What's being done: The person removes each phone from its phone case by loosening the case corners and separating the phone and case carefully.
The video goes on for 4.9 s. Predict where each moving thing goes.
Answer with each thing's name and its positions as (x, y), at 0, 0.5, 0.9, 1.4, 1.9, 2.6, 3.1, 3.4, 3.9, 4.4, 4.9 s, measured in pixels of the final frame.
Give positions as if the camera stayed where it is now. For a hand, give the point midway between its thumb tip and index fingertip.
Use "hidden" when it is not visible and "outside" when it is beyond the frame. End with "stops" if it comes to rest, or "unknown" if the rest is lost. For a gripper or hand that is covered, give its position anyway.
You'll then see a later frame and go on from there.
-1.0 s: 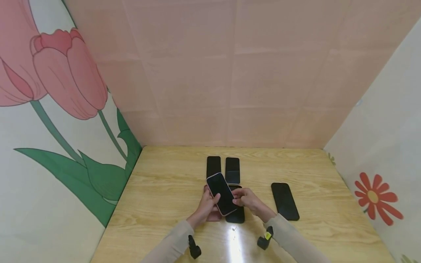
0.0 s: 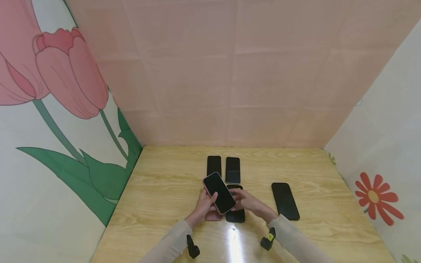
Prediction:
black smartphone with silver edge: (219, 193) (220, 192) (225, 189) (235, 182) (249, 172) (252, 172) stops
right hand: (240, 200) (242, 198) (246, 196) (256, 190) (265, 183) (268, 181) (266, 177) (267, 176) (270, 176) (272, 177) (275, 180)

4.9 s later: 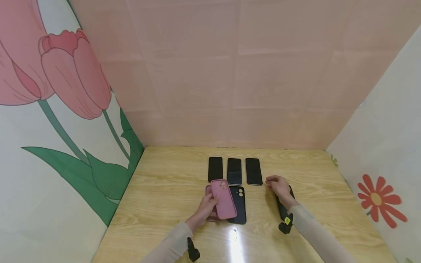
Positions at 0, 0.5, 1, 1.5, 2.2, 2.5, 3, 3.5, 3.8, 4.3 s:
pink phone case: (224, 199) (233, 199) (245, 202) (252, 205) (261, 208) (261, 208) stops
left hand: (226, 196) (234, 197) (250, 201) (257, 202) (262, 207) (262, 206) (260, 208) (262, 208) stops
right hand: (276, 181) (282, 184) (289, 189) (292, 191) (296, 192) (296, 192) (297, 191) (294, 193) stops

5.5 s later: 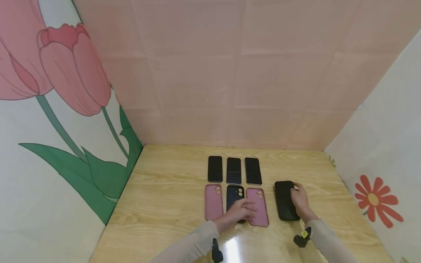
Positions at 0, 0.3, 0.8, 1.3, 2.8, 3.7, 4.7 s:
black smartphone: (287, 200) (287, 197) (280, 193) (270, 193) (249, 198) (247, 203) (241, 200)
dark navy phone case: (287, 201) (287, 197) (280, 193) (270, 194) (249, 199) (247, 204) (241, 201)
left hand: (263, 208) (263, 209) (263, 208) (261, 205) (254, 196) (253, 200) (245, 197)
right hand: (302, 186) (303, 181) (295, 177) (283, 176) (260, 180) (261, 189) (254, 187)

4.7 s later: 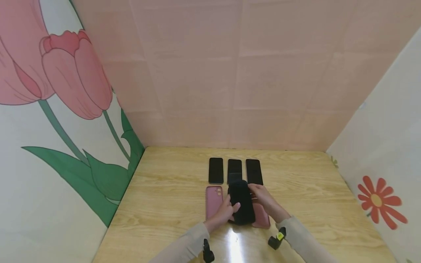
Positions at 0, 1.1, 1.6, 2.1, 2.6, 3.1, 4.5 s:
black smartphone: (242, 202) (233, 191) (235, 191) (232, 190) (232, 193) (232, 196) (231, 197)
dark navy phone case: (242, 202) (233, 192) (235, 192) (232, 190) (232, 194) (232, 196) (231, 198)
left hand: (246, 198) (241, 189) (242, 189) (238, 188) (239, 190) (238, 193) (235, 192)
right hand: (254, 188) (252, 196) (256, 200) (251, 195) (252, 193) (250, 198) (247, 200)

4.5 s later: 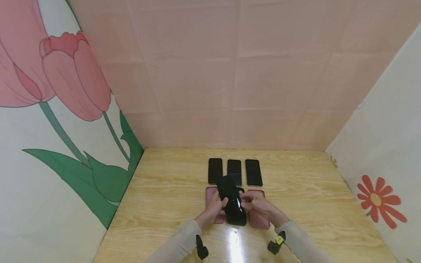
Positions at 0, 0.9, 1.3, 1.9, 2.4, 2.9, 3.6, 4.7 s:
black smartphone: (230, 197) (228, 194) (227, 192) (231, 191) (239, 188) (250, 181) (264, 175) (273, 175)
right hand: (247, 200) (247, 201) (247, 199) (251, 197) (260, 194) (269, 189) (280, 183) (289, 183)

